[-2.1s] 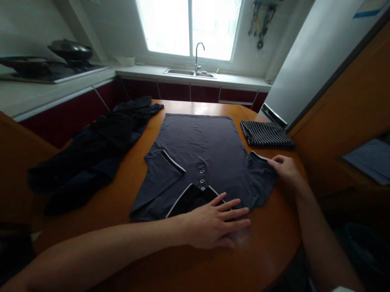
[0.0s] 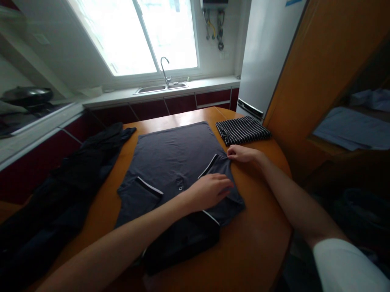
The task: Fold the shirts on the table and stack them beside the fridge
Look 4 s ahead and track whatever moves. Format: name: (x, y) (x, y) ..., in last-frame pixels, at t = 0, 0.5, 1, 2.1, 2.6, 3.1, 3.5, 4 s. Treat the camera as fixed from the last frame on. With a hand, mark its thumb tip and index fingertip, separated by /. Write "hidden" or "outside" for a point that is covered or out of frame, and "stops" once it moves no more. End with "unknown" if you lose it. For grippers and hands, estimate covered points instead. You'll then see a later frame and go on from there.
left hand: (229, 192)/(234, 189) (215, 163)/(215, 154) (222, 154)/(220, 150) (220, 194)/(227, 186) (246, 206)/(242, 209) (251, 245)/(248, 238) (140, 181)/(148, 179) (145, 184)/(150, 179)
right hand: (228, 159)/(230, 161) (228, 158)/(229, 161) (227, 158)/(230, 161) (228, 157)/(230, 160) (226, 159)/(231, 162) (228, 161)/(231, 162) (226, 156)/(227, 156) (204, 165)/(202, 165)

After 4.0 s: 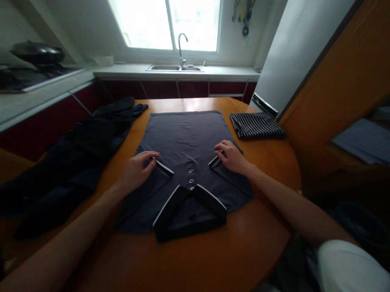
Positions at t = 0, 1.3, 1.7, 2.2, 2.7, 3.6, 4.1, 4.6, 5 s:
left hand: (157, 160)/(161, 156) (152, 157)/(154, 153) (147, 154)/(148, 150) (117, 155)/(126, 147) (133, 160)/(132, 163) (146, 163)/(151, 158) (162, 166)/(160, 155) (171, 172)/(171, 156) (174, 175)/(175, 160)
right hand: (216, 152)/(213, 152) (235, 144)/(232, 140) (227, 149)/(227, 139) (227, 150)/(235, 142) (244, 136)/(240, 134) (240, 150)/(239, 151) (219, 157)/(218, 146) (208, 173)/(203, 159) (213, 169)/(214, 171)

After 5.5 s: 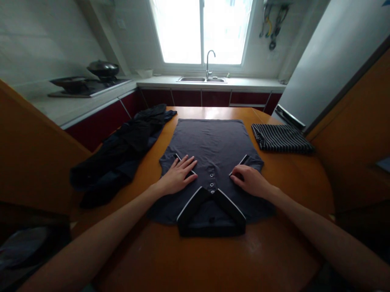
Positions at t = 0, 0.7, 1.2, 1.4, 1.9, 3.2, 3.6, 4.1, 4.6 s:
left hand: (197, 175)/(198, 162) (190, 165)/(183, 154) (190, 167)/(184, 156) (190, 166)/(182, 156) (189, 165)/(182, 155) (197, 178)/(202, 165) (195, 251)/(215, 209) (184, 233)/(214, 207) (186, 227)/(211, 205)
right hand: (234, 175)/(233, 176) (230, 174)/(240, 157) (230, 175)/(238, 158) (230, 175)/(238, 158) (239, 163)/(245, 154) (231, 174)/(226, 159) (229, 193)/(227, 196) (239, 242)/(225, 219) (244, 233)/(230, 221)

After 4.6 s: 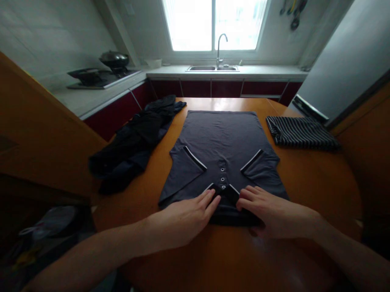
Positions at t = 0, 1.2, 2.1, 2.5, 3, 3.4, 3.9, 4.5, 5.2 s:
left hand: (197, 219)/(222, 200) (202, 201)/(202, 206) (205, 182)/(200, 186) (201, 192)/(201, 184) (189, 203)/(203, 179) (197, 190)/(204, 173) (232, 217)/(244, 193) (236, 219)/(248, 195) (237, 219)/(249, 196)
right hand: (256, 230)/(242, 217) (245, 212)/(239, 203) (244, 186)/(243, 189) (244, 182)/(243, 184) (243, 181)/(241, 183) (256, 168)/(256, 166) (271, 204)/(271, 205) (280, 197)/(278, 198) (251, 215)/(254, 184)

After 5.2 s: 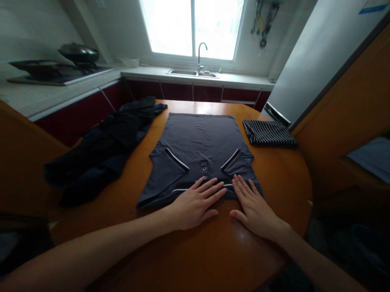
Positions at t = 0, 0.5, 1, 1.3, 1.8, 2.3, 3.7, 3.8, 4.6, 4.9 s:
left hand: (219, 213)/(228, 190) (215, 209)/(219, 183) (180, 206)/(185, 182) (147, 197)/(149, 197) (154, 199)/(150, 204) (183, 185)/(183, 179) (204, 209)/(210, 184) (205, 209)/(210, 183) (192, 208)/(198, 177) (205, 218)/(212, 184)
right hand: (232, 209)/(232, 180) (223, 218)/(216, 189) (224, 216)/(218, 190) (249, 193)/(245, 190) (251, 194)/(251, 198) (228, 180)/(227, 181) (221, 183)/(218, 172) (211, 197)/(205, 178) (207, 206)/(201, 182) (207, 207)/(204, 180)

